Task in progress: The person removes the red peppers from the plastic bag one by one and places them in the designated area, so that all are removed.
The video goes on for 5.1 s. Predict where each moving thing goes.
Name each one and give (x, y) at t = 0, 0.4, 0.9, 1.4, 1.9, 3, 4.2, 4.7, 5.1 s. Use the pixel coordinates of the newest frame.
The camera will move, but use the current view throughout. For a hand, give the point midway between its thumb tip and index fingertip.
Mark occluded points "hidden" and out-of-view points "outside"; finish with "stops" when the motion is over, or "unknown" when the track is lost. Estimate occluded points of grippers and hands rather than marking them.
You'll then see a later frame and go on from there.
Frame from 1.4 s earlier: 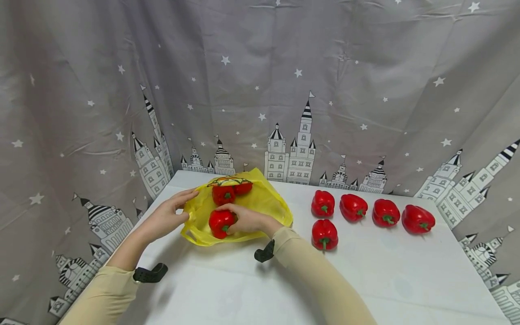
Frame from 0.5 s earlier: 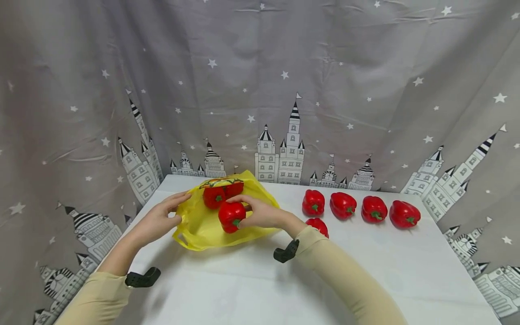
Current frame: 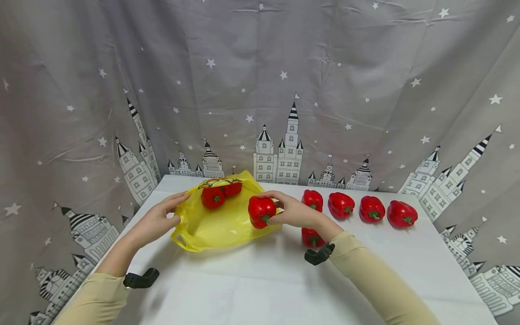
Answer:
red bell pepper: (262, 211) (294, 202) (327, 210) (344, 226) (348, 235) stops
right hand: (253, 209) (284, 202) (318, 208) (335, 224) (338, 232) (341, 232) (324, 220) (281, 218) (257, 217)

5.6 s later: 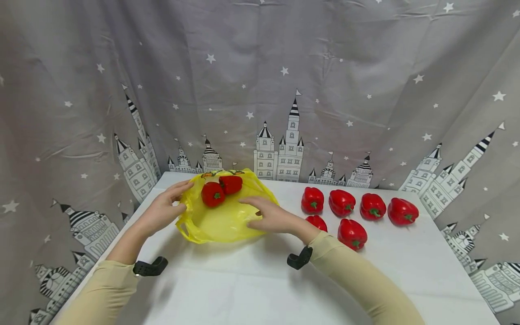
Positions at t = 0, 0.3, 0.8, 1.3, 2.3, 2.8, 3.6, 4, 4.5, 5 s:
red bell pepper: (213, 194) (213, 194) (213, 194) (213, 194) (213, 197) (211, 199) (218, 206) (227, 212) (230, 216) (231, 217)
right hand: (233, 212) (227, 206) (216, 198) (209, 192) (206, 194) (203, 195) (209, 204) (219, 211) stops

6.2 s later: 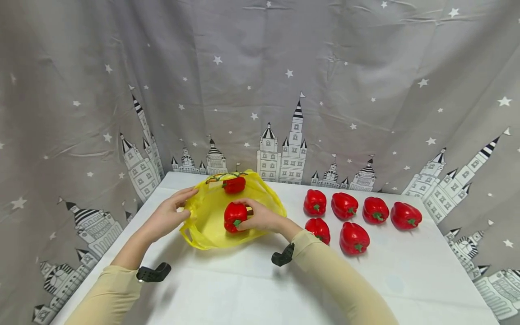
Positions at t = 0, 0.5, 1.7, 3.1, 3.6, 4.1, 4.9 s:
red bell pepper: (236, 217) (250, 210) (359, 206) (387, 238) stops
right hand: (226, 215) (240, 208) (348, 202) (378, 233) (379, 234) (380, 234) (391, 217)

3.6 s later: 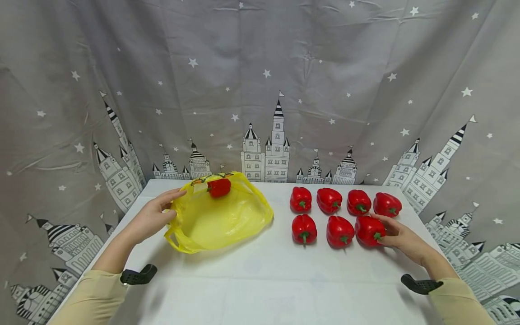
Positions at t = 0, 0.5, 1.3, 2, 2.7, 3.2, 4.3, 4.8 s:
left hand: (173, 202) (173, 201) (173, 197) (173, 186) (175, 184) (177, 184) stops
right hand: (363, 226) (364, 226) (372, 209) (279, 209) (229, 210) (218, 197) (204, 188) (203, 188)

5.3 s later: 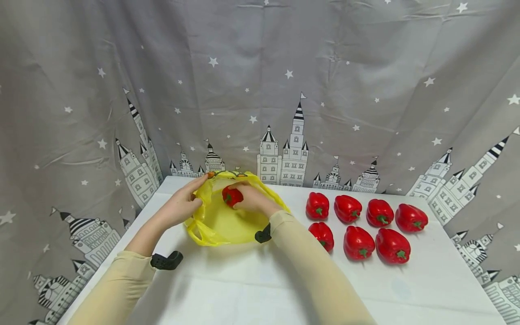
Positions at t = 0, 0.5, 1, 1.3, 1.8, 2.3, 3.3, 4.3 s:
red bell pepper: (232, 197) (238, 209) (239, 211) (240, 211) (240, 211) (241, 210) (295, 205) (395, 216)
right hand: (221, 197) (229, 209) (229, 207) (231, 206) (231, 204) (232, 203) (286, 200) (384, 209)

